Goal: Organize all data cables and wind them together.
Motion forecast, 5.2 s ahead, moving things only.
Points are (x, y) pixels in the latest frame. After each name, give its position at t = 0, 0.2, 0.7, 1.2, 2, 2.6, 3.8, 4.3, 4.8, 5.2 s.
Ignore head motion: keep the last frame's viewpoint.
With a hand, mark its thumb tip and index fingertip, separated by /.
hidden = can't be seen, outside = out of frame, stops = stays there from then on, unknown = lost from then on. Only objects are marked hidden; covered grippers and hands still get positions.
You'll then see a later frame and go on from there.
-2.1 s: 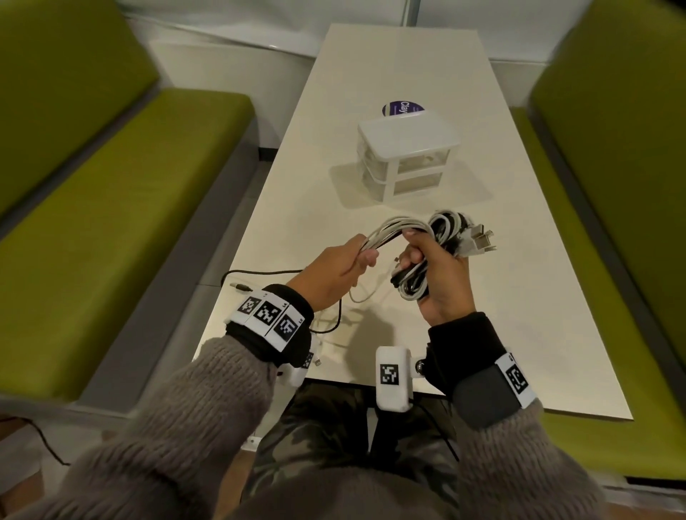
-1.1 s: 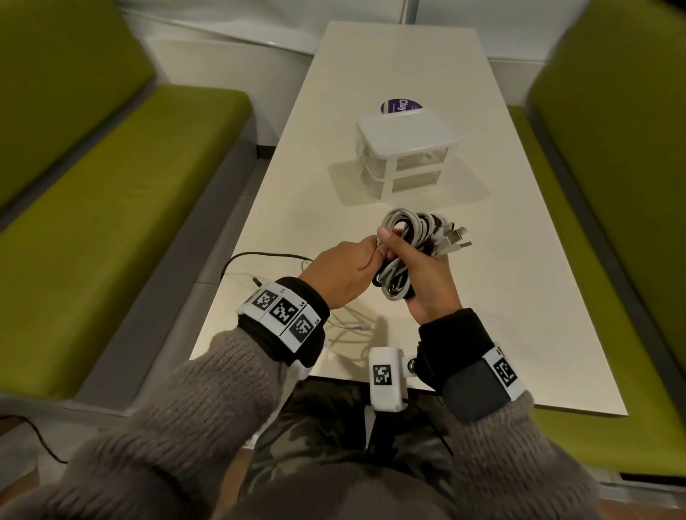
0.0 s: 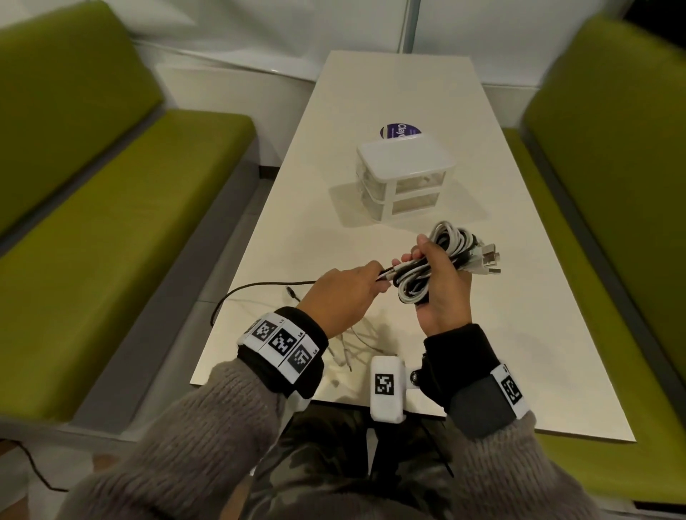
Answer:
bundle of black and white data cables: (439, 261) (449, 259) (497, 249) (514, 250) (455, 233) (473, 245) (395, 279) (427, 267) (427, 277) (435, 264)
left hand: (385, 278)/(374, 277) (377, 278)/(365, 278) (336, 285)/(345, 289) (326, 296)/(332, 298) (397, 266)/(398, 275) (344, 265)/(332, 292) (366, 262)/(362, 277) (349, 278)/(335, 282) (348, 276)/(348, 227) (362, 262)/(364, 282)
right hand: (417, 238)/(424, 248) (426, 237)/(437, 248) (478, 222)/(484, 232) (499, 222)/(507, 232) (429, 210)/(432, 222) (440, 230)/(456, 234) (371, 293)/(368, 282) (388, 276)/(407, 270) (390, 287)/(403, 282) (396, 272)/(410, 270)

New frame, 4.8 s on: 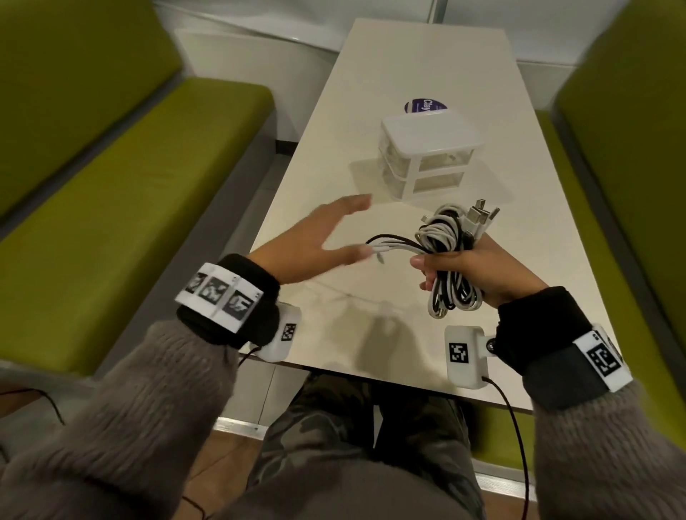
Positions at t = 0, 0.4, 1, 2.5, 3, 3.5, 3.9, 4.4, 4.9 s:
bundle of black and white data cables: (450, 255) (461, 242) (420, 255) (493, 212) (478, 233) (440, 247) (433, 250) stops
left hand: (370, 248)/(371, 199) (385, 235)/(385, 257) (373, 209)/(387, 204) (402, 283)/(414, 299) (339, 250)/(349, 252) (370, 241)/(398, 207) (402, 250)/(409, 213) (408, 262)/(425, 213) (395, 257)/(422, 200)
right hand: (411, 263)/(425, 259) (419, 248)/(434, 246) (389, 254)/(397, 250) (464, 199)/(468, 193) (453, 227)/(461, 221) (418, 238)/(422, 232) (409, 241)/(414, 234) (406, 239)/(400, 227) (404, 254)/(412, 245)

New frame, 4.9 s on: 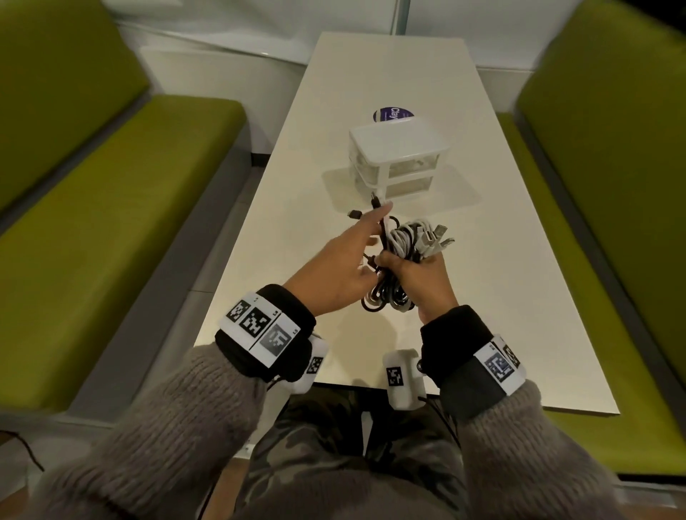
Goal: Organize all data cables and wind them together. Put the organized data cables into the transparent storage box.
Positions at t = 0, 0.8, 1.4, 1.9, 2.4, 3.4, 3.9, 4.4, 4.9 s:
bundle of black and white data cables: (403, 257) (457, 267) (450, 251) (472, 229) (393, 187) (393, 192) stops
small white storage box with clear drawers: (396, 157) (399, 156) (391, 158) (377, 190) (369, 185) (373, 196) stops
transparent plastic drawer: (397, 183) (397, 183) (390, 211) (384, 236) (376, 238) (370, 240) (372, 240) (373, 263) (372, 286)
left hand: (368, 264)/(389, 207) (355, 191)/(366, 156) (389, 190)/(389, 185) (381, 213)/(396, 201) (349, 217)/(370, 208) (376, 255)/(375, 257) (384, 250)/(378, 254) (381, 288)/(376, 294) (380, 314)/(375, 324)
right hand: (377, 260)/(383, 250) (432, 264)/(438, 258) (432, 245)/(435, 242) (443, 231)/(450, 220) (374, 199)/(387, 188) (379, 204)/(398, 186) stops

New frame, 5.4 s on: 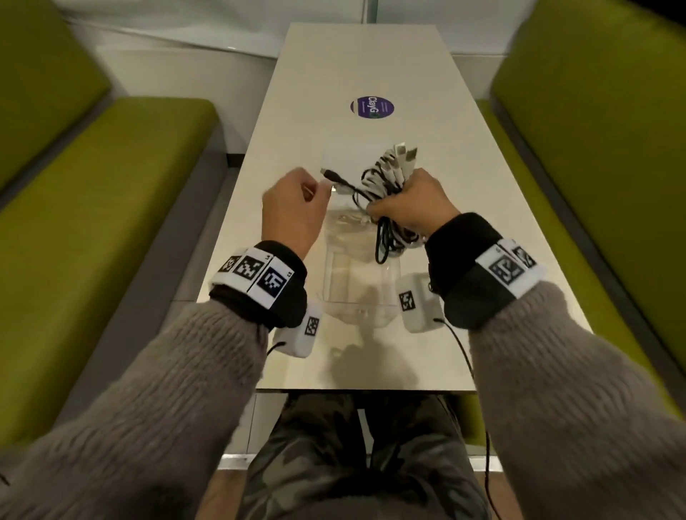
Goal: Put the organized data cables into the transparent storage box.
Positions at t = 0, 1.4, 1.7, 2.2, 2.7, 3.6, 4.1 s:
bundle of black and white data cables: (390, 199) (365, 267) (364, 268) (360, 259) (363, 266) (369, 266) (369, 268)
left hand: (325, 179)/(322, 192) (359, 237)/(344, 244) (364, 240)/(340, 239) (364, 253)/(333, 230) (362, 252)/(321, 226) (379, 277)/(368, 233) (374, 283)/(363, 247)
right hand: (367, 209)/(376, 202) (352, 262)/(358, 264) (357, 261)/(385, 248) (370, 246)/(367, 259) (386, 254)/(389, 245) (395, 264)/(395, 243) (397, 255)/(387, 251)

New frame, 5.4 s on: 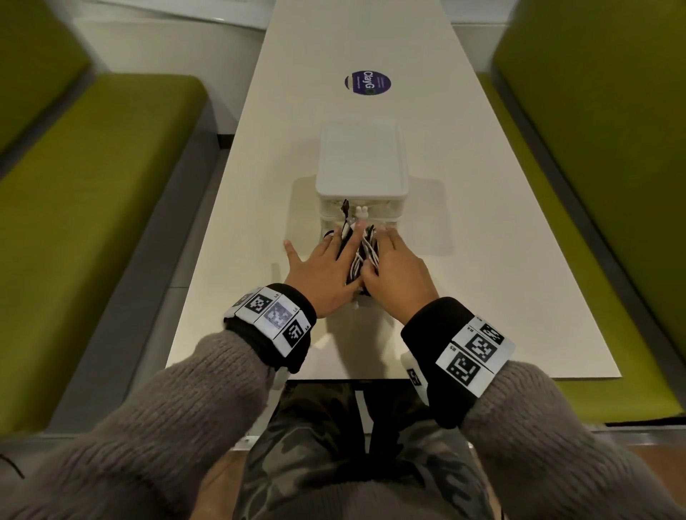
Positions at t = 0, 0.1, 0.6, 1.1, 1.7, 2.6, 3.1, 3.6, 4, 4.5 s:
bundle of black and white data cables: (361, 253) (360, 253) (352, 255) (345, 264) (354, 261) (345, 257) (346, 256) (347, 258) (349, 258) (350, 245)
left hand: (370, 270)/(362, 222) (371, 271)/(362, 221) (357, 278)/(351, 234) (339, 243)/(340, 211) (354, 227)/(351, 228) (329, 269)/(327, 255) (335, 271)/(332, 272) (346, 283)/(321, 289) (344, 278)/(344, 245) (349, 283)/(349, 270)
right hand: (369, 259)/(375, 229) (367, 261)/(374, 228) (356, 263)/(359, 226) (354, 265)/(353, 234) (321, 288)/(349, 231) (343, 277)/(357, 232) (331, 277)/(358, 230) (322, 297)/(360, 231) stops

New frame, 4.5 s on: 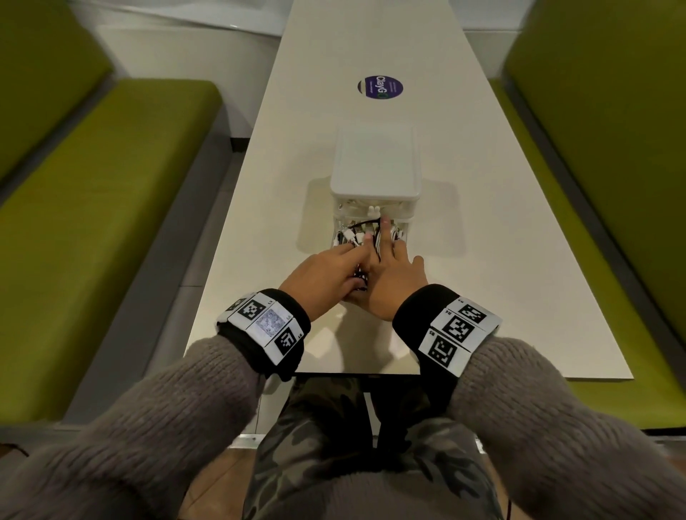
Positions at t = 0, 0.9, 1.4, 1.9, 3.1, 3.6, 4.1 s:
left hand: (362, 280)/(362, 267) (361, 282)/(352, 227) (368, 288)/(362, 243) (354, 275)/(339, 217) (361, 280)/(363, 227) (357, 273)/(355, 227) (405, 307)/(379, 240)
right hand: (337, 290)/(367, 231) (363, 265)/(375, 232) (359, 286)/(375, 230) (350, 279)/(375, 230) (358, 274)/(365, 229) (357, 265)/(370, 223) (374, 267)/(382, 219)

